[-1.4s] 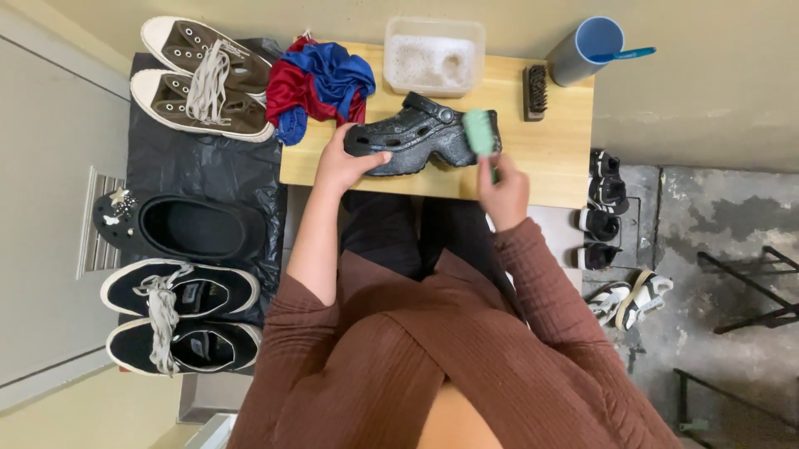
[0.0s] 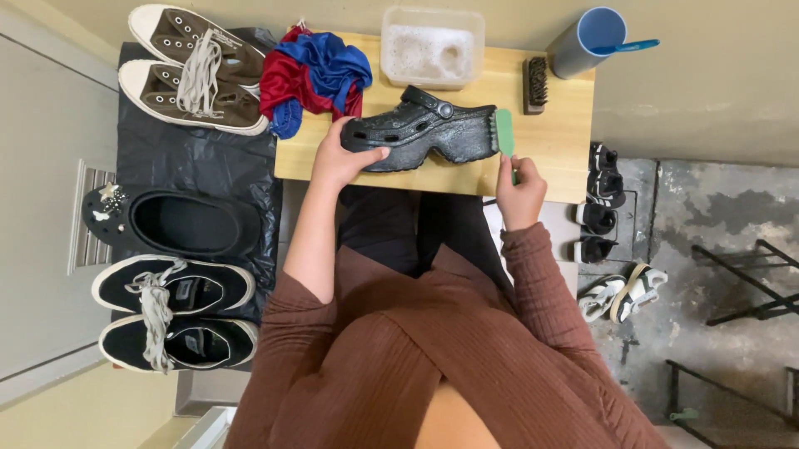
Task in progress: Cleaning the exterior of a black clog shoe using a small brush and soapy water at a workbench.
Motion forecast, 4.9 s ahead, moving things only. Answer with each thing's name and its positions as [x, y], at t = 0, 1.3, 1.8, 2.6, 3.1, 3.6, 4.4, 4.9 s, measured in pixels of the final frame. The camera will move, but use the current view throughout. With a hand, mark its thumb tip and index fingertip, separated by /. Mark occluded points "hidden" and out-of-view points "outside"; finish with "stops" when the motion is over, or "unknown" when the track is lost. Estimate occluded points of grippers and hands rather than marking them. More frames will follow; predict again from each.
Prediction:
small green scrub brush: [506, 140] [456, 151] [502, 130] [505, 142] [467, 147] [480, 128] [509, 128] [501, 146]
right hand: [507, 161]/[508, 166] [457, 173]/[465, 177] [502, 152]/[502, 157] [507, 163]/[509, 166] [470, 168]/[479, 172] [478, 149]/[482, 155] [511, 146]/[509, 153] [502, 166]/[503, 172]

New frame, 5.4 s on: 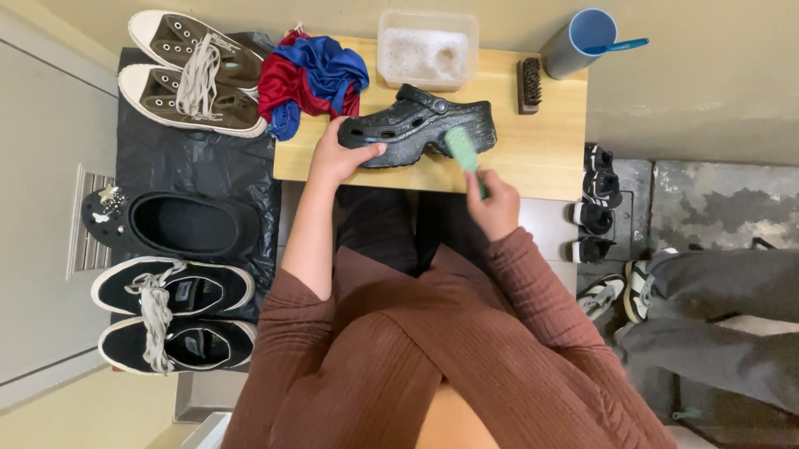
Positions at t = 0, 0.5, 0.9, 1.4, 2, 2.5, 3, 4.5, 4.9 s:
small green scrub brush: [464, 153] [500, 125] [486, 129] [480, 133] [486, 138] [496, 119] [482, 125] [411, 152] [436, 135]
left hand: [384, 151]/[353, 117] [383, 150]/[358, 122] [383, 151]/[358, 122] [386, 150]/[353, 114] [387, 159]/[354, 120] [383, 152]/[352, 118] [387, 157]/[354, 118] [383, 138]/[357, 110] [375, 126]/[358, 112]
right hand: [467, 176]/[473, 178] [501, 146]/[512, 160] [494, 149]/[499, 153] [480, 156]/[484, 157] [486, 162]/[488, 165] [499, 137]/[500, 141] [486, 144]/[489, 149] [424, 175]/[426, 175] [436, 159]/[440, 160]

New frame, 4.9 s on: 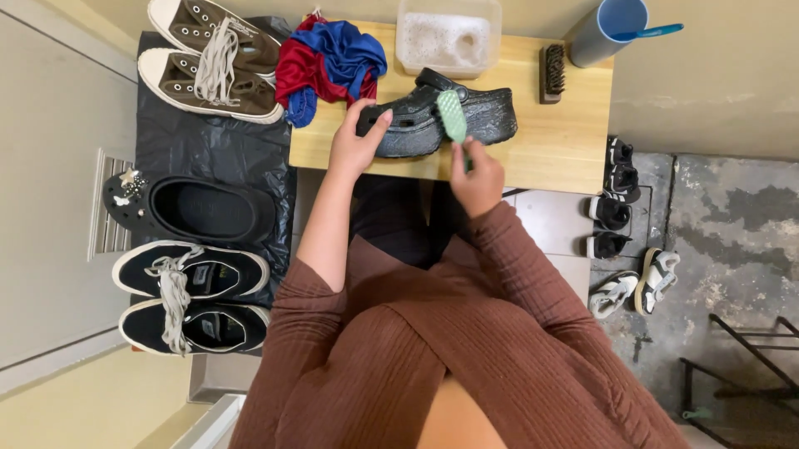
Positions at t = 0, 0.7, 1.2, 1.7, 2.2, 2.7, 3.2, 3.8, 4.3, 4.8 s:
black platform clog: [434, 117] [440, 119] [441, 119] [440, 124] [442, 124] [436, 121] [432, 137] [430, 121] stops
small green scrub brush: [454, 122] [452, 155] [528, 137] [520, 131] [501, 46] [493, 34] [521, 26] [481, 105] [480, 110] [499, 122]
left hand: [393, 113]/[375, 98] [410, 130]/[379, 99] [411, 137]/[381, 100] [413, 149]/[383, 104] [402, 154]/[379, 103] [395, 168]/[383, 108] [390, 141]/[374, 123] [392, 109]/[372, 103] [393, 108]/[376, 98] [394, 105]/[375, 95]
right hand: [454, 148]/[458, 149] [460, 177]/[467, 178] [527, 157]/[528, 161] [522, 153]/[522, 158] [510, 64]/[515, 70] [505, 48]/[513, 55] [526, 47]/[534, 55] [479, 129]/[482, 124] [476, 136]/[475, 135] [493, 150]/[493, 149]

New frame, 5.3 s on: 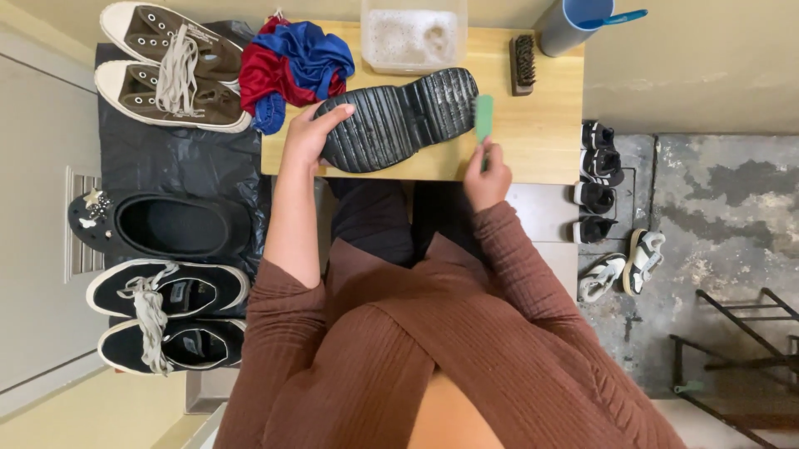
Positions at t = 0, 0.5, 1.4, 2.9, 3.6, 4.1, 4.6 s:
black platform clog: [397, 118] [397, 123] [401, 125] [404, 129] [401, 132] [402, 145] [402, 141]
small green scrub brush: [483, 125] [477, 103] [485, 98] [451, 161] [449, 35] [449, 42] [460, 54]
left hand: [357, 107]/[340, 100] [355, 115]/[339, 103] [363, 122]/[344, 100] [368, 118]/[347, 97] [364, 189]/[319, 90] [364, 182]/[347, 116] [370, 201]/[331, 102]
right hand: [480, 149]/[479, 148] [478, 125]/[477, 127] [484, 120]/[486, 120] [461, 184]/[460, 176] [462, 47]/[462, 50] [459, 58]/[464, 53] [468, 86]/[471, 87]

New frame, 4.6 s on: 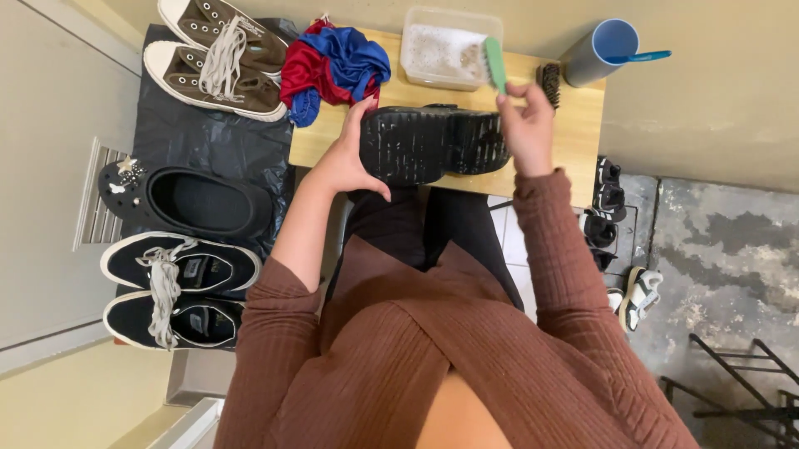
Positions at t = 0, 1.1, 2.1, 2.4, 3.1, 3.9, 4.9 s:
black platform clog: [433, 142] [460, 139] [450, 134] stops
small green scrub brush: [496, 69] [432, 128] [464, 151] [473, 155] [463, 163] [506, 133] [485, 164]
left hand: [395, 196]/[371, 98] [430, 193]/[407, 108] [424, 188]/[384, 108] [423, 189]/[383, 110] [414, 189]/[380, 105] [409, 195]/[382, 99] [404, 192]/[388, 106]
right hand: [500, 99]/[503, 100] [440, 155]/[438, 161] [467, 177]/[465, 180] [476, 180]/[474, 183] [470, 191]/[468, 194] [505, 156]/[507, 157] [482, 185]/[482, 192]

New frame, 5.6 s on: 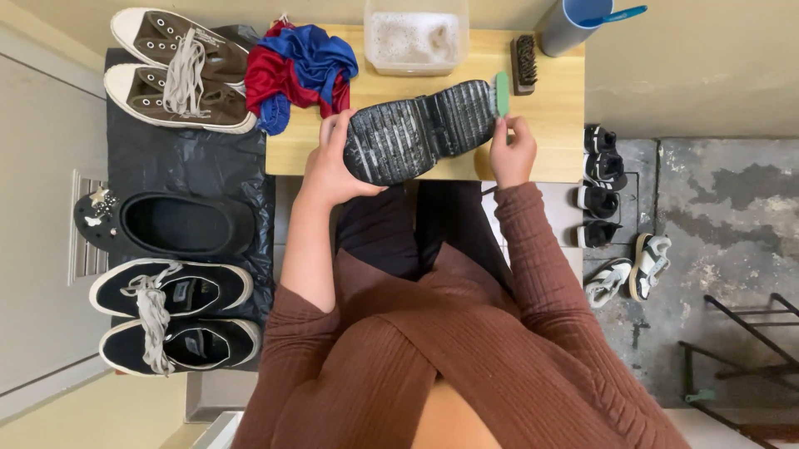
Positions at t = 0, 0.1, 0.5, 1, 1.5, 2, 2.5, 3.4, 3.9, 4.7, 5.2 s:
black platform clog: [422, 130] [420, 131] [418, 132] [413, 125] [415, 125] [417, 123] [420, 129] [405, 113] [402, 113] [408, 114] [408, 119]
small green scrub brush: [502, 101] [476, 103] [473, 91] [457, 117] [481, 128] [475, 134] [510, 117] [497, 101] [461, 90] [456, 108] [427, 119]
left hand: [384, 192]/[356, 108] [383, 194]/[355, 109] [377, 195]/[357, 109] [376, 187]/[348, 100] [377, 185]/[350, 95] [382, 183]/[353, 96] [371, 187]/[359, 102] [360, 164]/[365, 149] [381, 136]/[343, 107] [383, 143]/[352, 105] [388, 166]/[350, 112]
right hand: [504, 121]/[502, 125] [471, 128]/[471, 131] [475, 115]/[477, 118] [457, 143]/[458, 147] [476, 156]/[477, 160] [473, 158]/[471, 164] [507, 138]/[508, 140] [498, 122]/[498, 126] [463, 110]/[466, 107] [457, 132]/[461, 132] [432, 146]/[435, 139]

